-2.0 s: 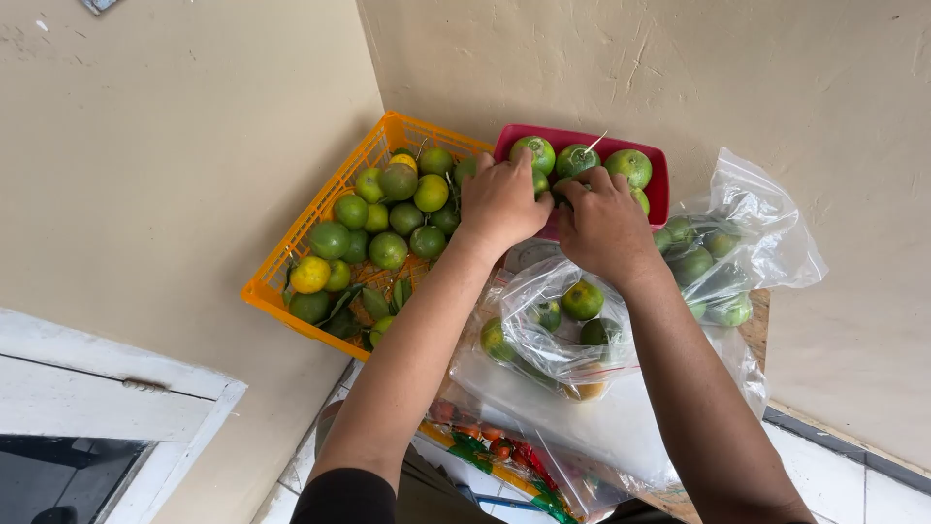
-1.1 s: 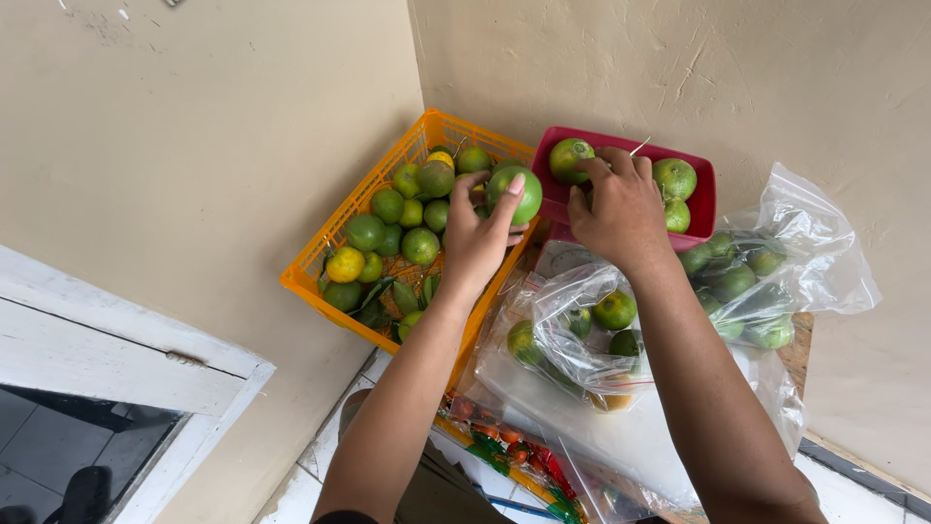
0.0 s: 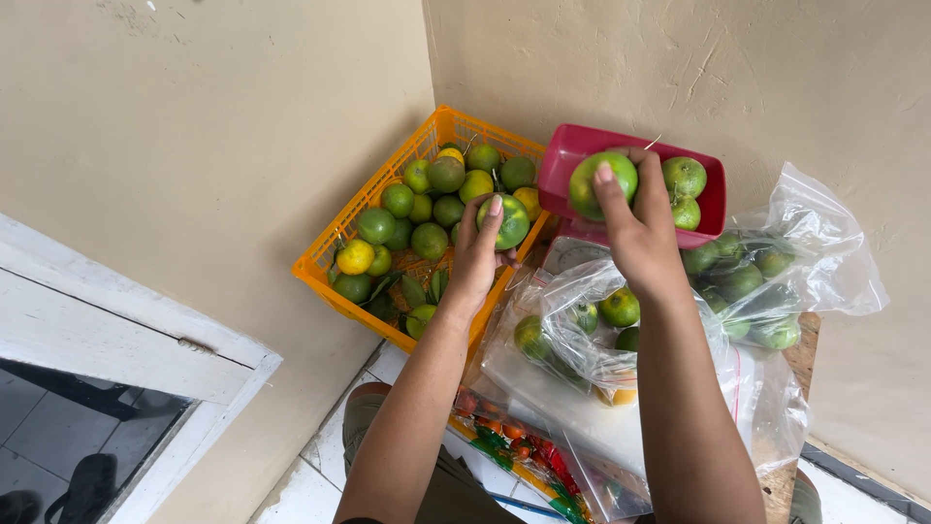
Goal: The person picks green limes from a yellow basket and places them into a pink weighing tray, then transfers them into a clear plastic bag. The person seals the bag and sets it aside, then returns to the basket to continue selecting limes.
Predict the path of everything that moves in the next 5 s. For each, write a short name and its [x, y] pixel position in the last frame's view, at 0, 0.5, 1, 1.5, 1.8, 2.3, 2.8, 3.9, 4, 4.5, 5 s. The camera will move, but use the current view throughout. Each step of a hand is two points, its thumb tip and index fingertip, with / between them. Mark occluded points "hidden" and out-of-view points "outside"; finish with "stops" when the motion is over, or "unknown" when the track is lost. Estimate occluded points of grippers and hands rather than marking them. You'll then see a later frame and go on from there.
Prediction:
green lime with yellow streak: [502, 221] [494, 290] [479, 300] [476, 279] [552, 215] [585, 178] [586, 181] [584, 166] stops
yellowish green lime: [602, 185] [576, 290] [562, 313] [599, 305] [619, 289] [647, 301] [633, 314] [561, 303] [557, 304] stops
clear plastic zip bag: [588, 329] [588, 329] [588, 329] [588, 329] [588, 329] [588, 329] [588, 329] [603, 319] [601, 318] [601, 318] [610, 320]
left hand: [496, 202]/[502, 198] [491, 276]/[492, 257] [459, 277]/[483, 266] [459, 263]/[468, 249] [578, 230]/[538, 182] [605, 194]/[578, 161] [592, 190]/[571, 171] [543, 303]/[547, 281] [537, 302]/[541, 279] [536, 304]/[542, 278] [534, 303]/[540, 271]
right hand: [598, 169]/[601, 154] [586, 284]/[571, 254] [582, 290]/[555, 281] [625, 279]/[596, 270] [611, 273]/[612, 255] [636, 284]/[651, 270] [609, 338]/[635, 296] [553, 313]/[565, 293] [552, 318]/[562, 297] [546, 306]/[572, 297] [573, 311]/[567, 296]

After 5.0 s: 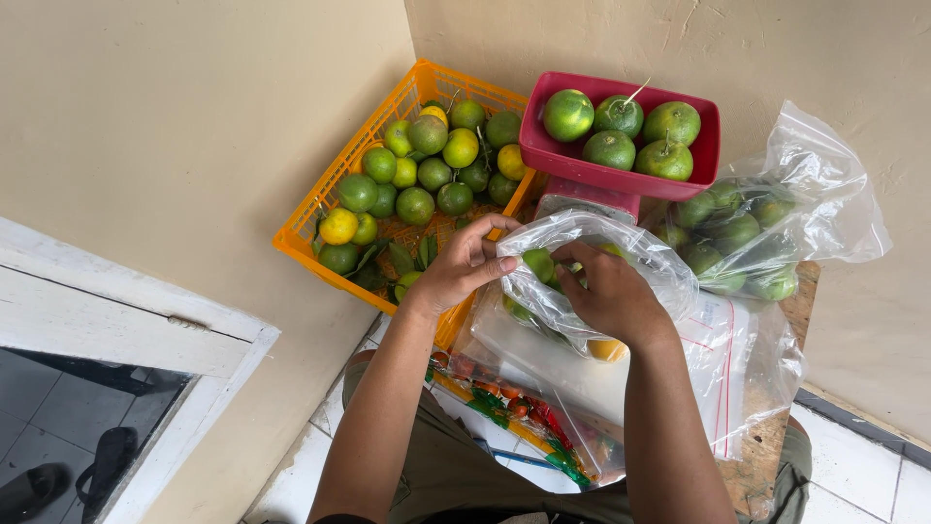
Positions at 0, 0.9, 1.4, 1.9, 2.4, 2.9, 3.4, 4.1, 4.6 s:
green lime with yellow streak: [567, 115] [567, 115] [559, 110] [557, 120] [591, 221] [558, 274] [556, 284] stops
clear plastic zip bag: [589, 278] [581, 282] [568, 280] [569, 277] [568, 279] [577, 277] stops
left hand: [516, 264]/[522, 231] [532, 252]/[523, 235] [514, 237]/[515, 220] [499, 247]/[531, 248] [501, 281]/[532, 214] [505, 286]/[534, 218] [510, 281]/[538, 219] [511, 269]/[532, 222] [510, 280]/[536, 223]
right hand: [559, 271]/[554, 256] [584, 196]/[592, 179] [548, 127]/[578, 84] [546, 141]/[574, 103] [626, 198]/[591, 175] [537, 297]/[572, 245] [544, 298]/[562, 259] [571, 280]/[569, 266] [558, 291]/[548, 283]

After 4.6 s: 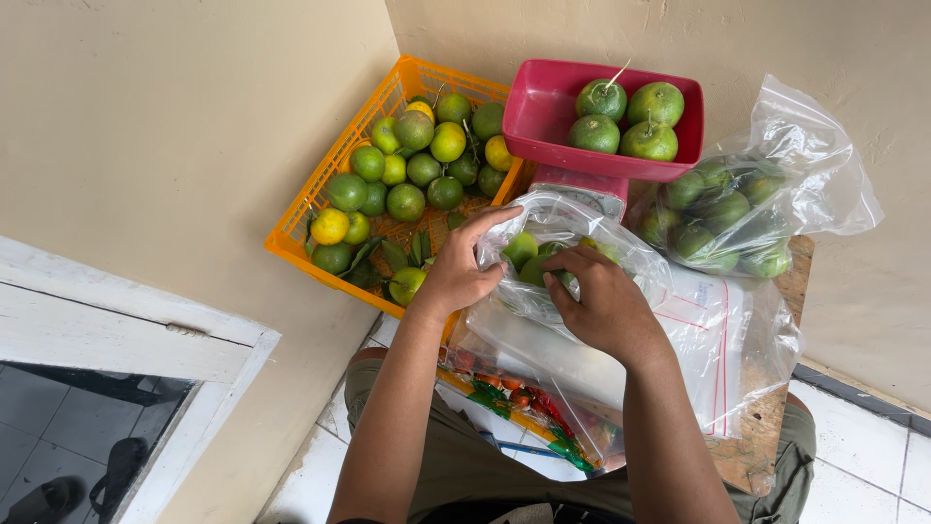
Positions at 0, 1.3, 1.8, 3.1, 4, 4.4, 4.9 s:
green lime: [594, 135] [573, 125] [561, 121] [577, 245] [551, 231] stops
left hand: [502, 270]/[524, 211] [489, 282]/[523, 205] [487, 280]/[522, 206] [483, 278]/[513, 202] [485, 281]/[518, 198] [488, 281]/[519, 199] [487, 281]/[529, 231]
right hand: [550, 279]/[540, 271] [563, 126]/[598, 109] [551, 133]/[581, 111] [588, 248]/[569, 220] [557, 256]/[565, 205] [556, 268]/[568, 227] [555, 272]/[577, 239]

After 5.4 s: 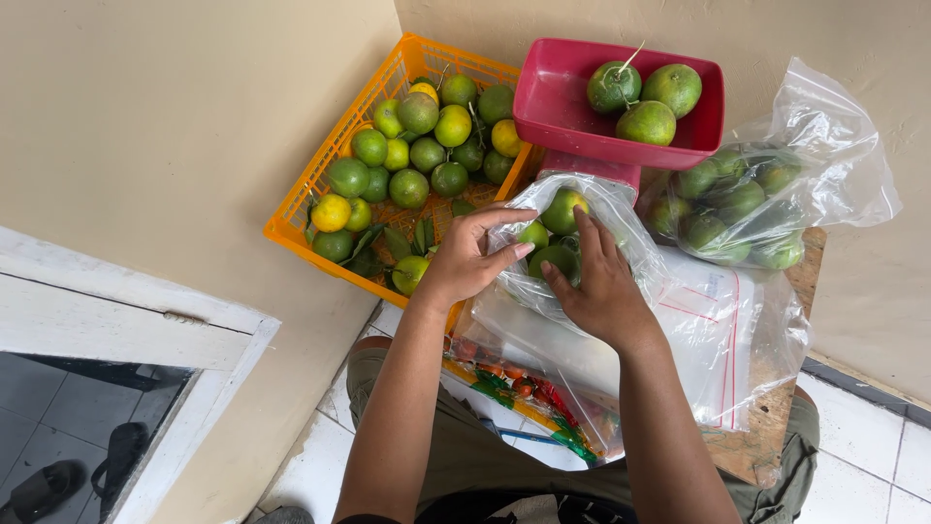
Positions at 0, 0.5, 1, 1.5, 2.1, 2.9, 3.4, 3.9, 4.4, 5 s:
light green lime: [646, 124] [646, 124] [646, 124] [625, 116] [619, 118] [591, 225] [591, 236] [591, 237] [600, 275] [600, 275]
left hand: [525, 248]/[539, 216] [502, 256]/[534, 216] [504, 258]/[534, 217] [503, 256]/[533, 212] [501, 256]/[533, 210] [502, 256]/[534, 204] [501, 257]/[532, 206] [497, 259]/[532, 205] [490, 267]/[534, 208] [489, 265]/[533, 202]
right hand: [542, 264]/[576, 209] [538, 271]/[550, 229] [619, 141]/[659, 102] [609, 124]/[640, 105] [613, 119]/[628, 101] [620, 180]/[582, 198] [589, 247]/[589, 203] [604, 250]/[581, 212] [567, 311]/[568, 232] [559, 281]/[550, 230]

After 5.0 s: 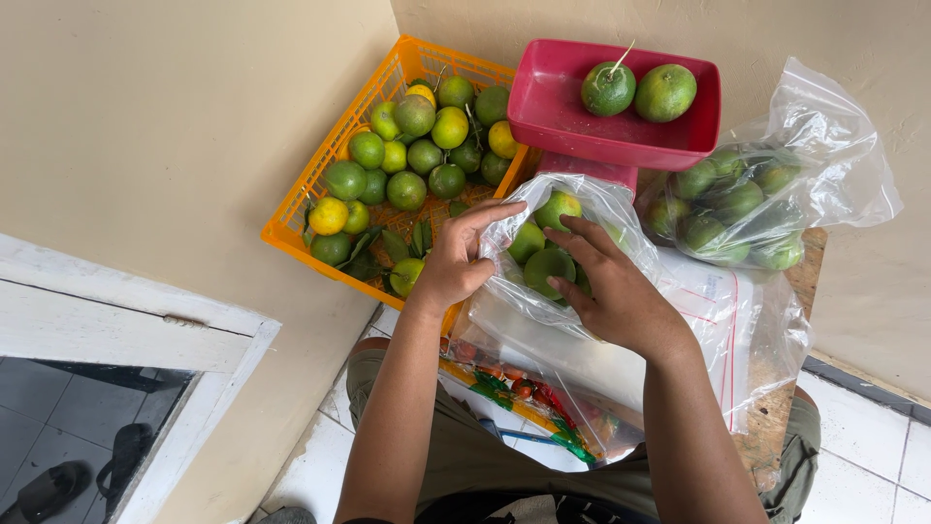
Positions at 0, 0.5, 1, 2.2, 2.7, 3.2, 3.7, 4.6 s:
dark green lime with stem: [608, 89] [608, 89] [596, 91] [583, 229] [586, 228] [595, 231] stops
pale green lime: [665, 92] [665, 92] [665, 92] [665, 92] [665, 92] [665, 92] [665, 92] [624, 100]
right hand: [555, 283]/[545, 232] [595, 120]/[628, 67] [573, 108]/[615, 69] [589, 256]/[581, 207] [576, 248]/[580, 194] [571, 264]/[602, 180] [604, 149]/[630, 113] [604, 134]/[635, 64]

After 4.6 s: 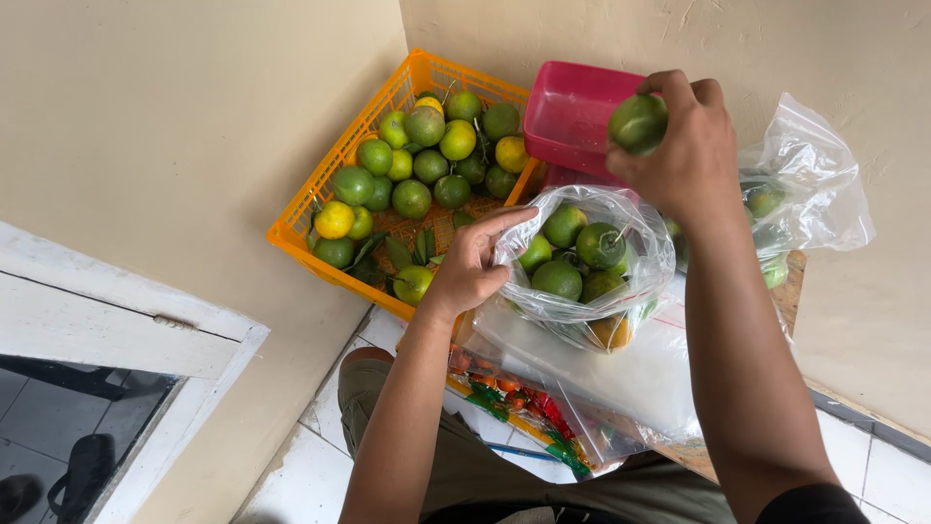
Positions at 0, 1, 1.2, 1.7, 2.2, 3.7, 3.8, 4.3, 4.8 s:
green lime with yellow streak: [556, 282] [556, 282] [556, 282] [556, 282] [556, 282] [553, 311] [552, 315] [554, 316] [546, 313]
yellowish green lime: [534, 252] [534, 252] [534, 252] [534, 252] [534, 252] [554, 269] [554, 269] [559, 277] [546, 263]
green lime: [564, 226] [564, 226] [564, 226] [564, 226] [564, 226] [588, 244] [588, 243] [596, 252] hidden
light green lime: [602, 290] [602, 290] [602, 290] [602, 290] [602, 290] [619, 314] [618, 313] [620, 314] [628, 302]
dark green lime with stem: [599, 245] [599, 245] [599, 245] [599, 245] [599, 245] [630, 268] [628, 268] [636, 271] [648, 263]
pale green lime: [639, 124] [557, 237] [557, 237] [557, 237] [557, 237] [586, 279] [586, 280] [591, 286] [587, 271]
clear plastic zip bag: [583, 263] [582, 260] [580, 262] [581, 268] [586, 265] [602, 291] [602, 288] [619, 290] [627, 244]
left hand: [505, 268]/[535, 211] [505, 274]/[536, 213] [514, 255]/[534, 215] [519, 258]/[527, 224] [523, 270]/[531, 236] [539, 311]/[531, 283] [539, 303]/[535, 278] [517, 307]/[525, 280] [490, 181]/[507, 138]
right hand: [615, 155]/[646, 91] [615, 252]/[648, 222] [634, 269]/[676, 245] [644, 273]/[647, 278] [654, 236]/[650, 260] [693, 275]/[677, 281] [716, 270]/[682, 279] [719, 263]/[743, 287] [795, 143]/[826, 187]

